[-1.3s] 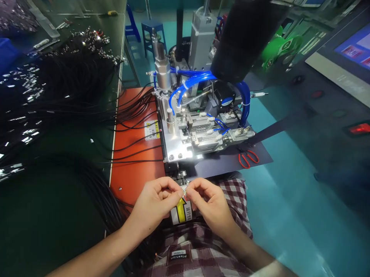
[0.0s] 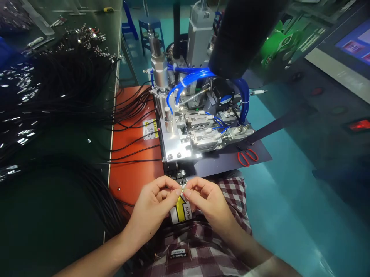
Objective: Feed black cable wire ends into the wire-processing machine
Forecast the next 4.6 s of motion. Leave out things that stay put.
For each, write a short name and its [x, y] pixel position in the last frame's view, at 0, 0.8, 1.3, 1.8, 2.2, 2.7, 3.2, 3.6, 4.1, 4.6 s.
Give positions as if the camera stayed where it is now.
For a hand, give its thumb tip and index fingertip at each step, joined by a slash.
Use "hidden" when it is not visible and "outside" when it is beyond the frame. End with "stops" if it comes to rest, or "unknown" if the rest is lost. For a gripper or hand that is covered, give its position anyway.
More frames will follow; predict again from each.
black cable with stripped wire ends: [127, 204] [127, 205] [128, 203] [129, 193] [130, 192] [130, 192] [130, 192] stops
left hand: [185, 188]/[180, 194] [183, 187]/[180, 194] [183, 190]/[183, 193] [173, 176]/[180, 175] [173, 179]/[183, 173] [172, 180]/[182, 172] [171, 181]/[182, 172] [171, 183]/[181, 172] [172, 183]/[181, 173] [168, 184]/[181, 172]
right hand: [183, 191]/[186, 194] [184, 188]/[185, 193] [185, 187]/[187, 194] [188, 169]/[190, 175] stops

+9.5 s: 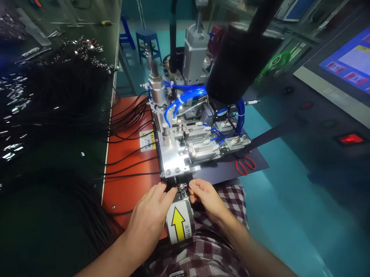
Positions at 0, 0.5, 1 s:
left hand: [164, 197]/[176, 187] [170, 198]/[181, 187] [148, 222]/[155, 196]

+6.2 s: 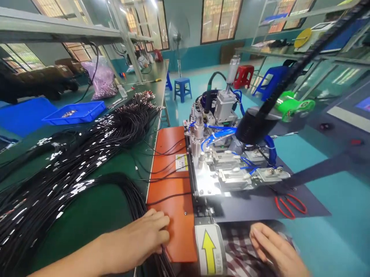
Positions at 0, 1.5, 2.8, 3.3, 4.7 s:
left hand: [159, 245]/[161, 257] [225, 228]/[221, 236] [221, 219]/[215, 224] [221, 220]/[214, 224] [226, 225]/[224, 230]

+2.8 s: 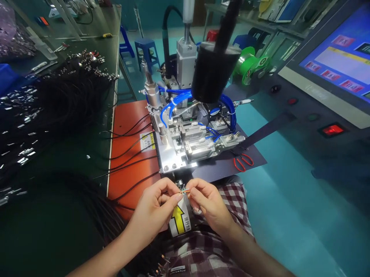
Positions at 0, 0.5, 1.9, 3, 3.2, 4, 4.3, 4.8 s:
left hand: [183, 193]/[179, 199] [184, 194]/[178, 199] [188, 198]/[187, 201] [182, 192]/[179, 195] stops
right hand: [189, 188]/[187, 193] [188, 190]/[187, 193] [189, 192]/[190, 199] [186, 193]/[188, 197] [188, 191]/[189, 196] [186, 192]/[187, 194] [185, 192]/[187, 193] [185, 196]/[186, 195]

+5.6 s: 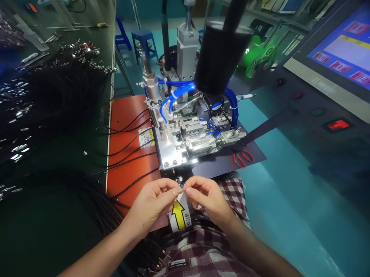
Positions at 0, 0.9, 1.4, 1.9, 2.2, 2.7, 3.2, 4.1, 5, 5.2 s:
black cable with stripped wire ends: [125, 205] [124, 204] [124, 205] [124, 206] [124, 205] [124, 207] [125, 209] [128, 196] stops
left hand: [181, 189]/[181, 194] [181, 190]/[181, 195] [179, 187]/[178, 192] [181, 188]/[179, 193] [179, 187]/[178, 191] [180, 188]/[178, 193] [183, 190]/[179, 196] [172, 187]/[180, 182] [169, 188]/[181, 178] [169, 188]/[180, 178]
right hand: [186, 189]/[185, 192] [183, 194]/[187, 200] [183, 195]/[183, 199] [184, 193]/[185, 197] [180, 194]/[181, 201] [182, 194]/[181, 198] [185, 189]/[184, 195] [184, 176]/[188, 183] stops

